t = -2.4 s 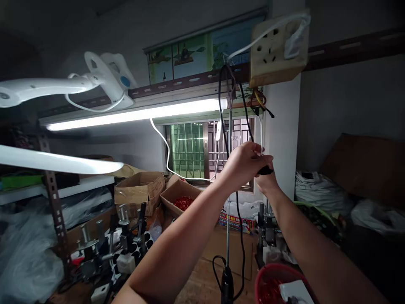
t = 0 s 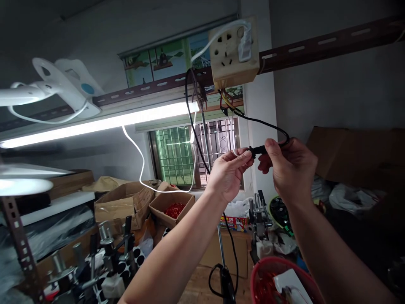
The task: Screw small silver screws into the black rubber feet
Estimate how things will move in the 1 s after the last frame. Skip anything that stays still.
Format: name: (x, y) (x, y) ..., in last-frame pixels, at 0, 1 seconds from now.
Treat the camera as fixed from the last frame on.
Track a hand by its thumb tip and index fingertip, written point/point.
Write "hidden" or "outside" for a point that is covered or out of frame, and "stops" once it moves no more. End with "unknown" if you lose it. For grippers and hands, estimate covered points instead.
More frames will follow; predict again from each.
right hand: (267, 142)/(274, 154) (277, 168)/(275, 169)

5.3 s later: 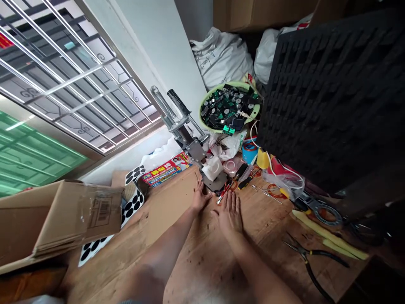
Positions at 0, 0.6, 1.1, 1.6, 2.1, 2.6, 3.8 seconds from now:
flat cardboard sheet: (171, 205) (171, 205) (171, 205) (171, 205) (182, 209) (171, 209) (165, 201)
metal hand press: (197, 150) (205, 139) stops
black-handled pliers: (310, 258) (310, 258) (310, 258) (307, 227) (300, 212) stops
bunch of small hand tools: (233, 184) (238, 179) (255, 180) (265, 187) (253, 190) stops
left hand: (215, 192)/(206, 180) (225, 178)/(218, 173) (270, 201)/(267, 199) (262, 197)/(249, 185) (211, 209)/(206, 200) (192, 215)/(189, 207) (195, 200)/(194, 194)
right hand: (215, 209)/(228, 193) (229, 194)/(232, 183) (279, 271)/(270, 254) (309, 263)/(293, 238) (295, 267)/(289, 247) (299, 279)/(288, 260) (300, 275)/(287, 256)

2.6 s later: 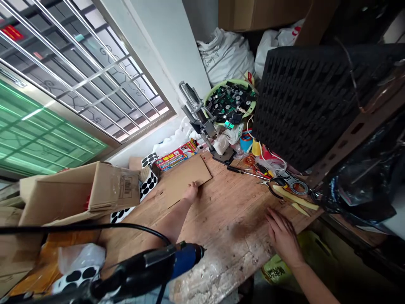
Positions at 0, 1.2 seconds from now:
left hand: (197, 190)/(195, 184) (199, 179)/(198, 174)

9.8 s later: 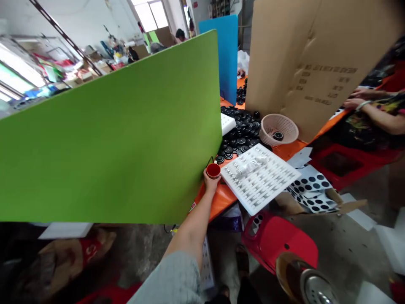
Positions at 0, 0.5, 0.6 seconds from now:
small red cup: (213, 171) (209, 191) (205, 197)
left hand: (220, 176)/(208, 168) (217, 195)/(204, 186) (214, 202)/(201, 193)

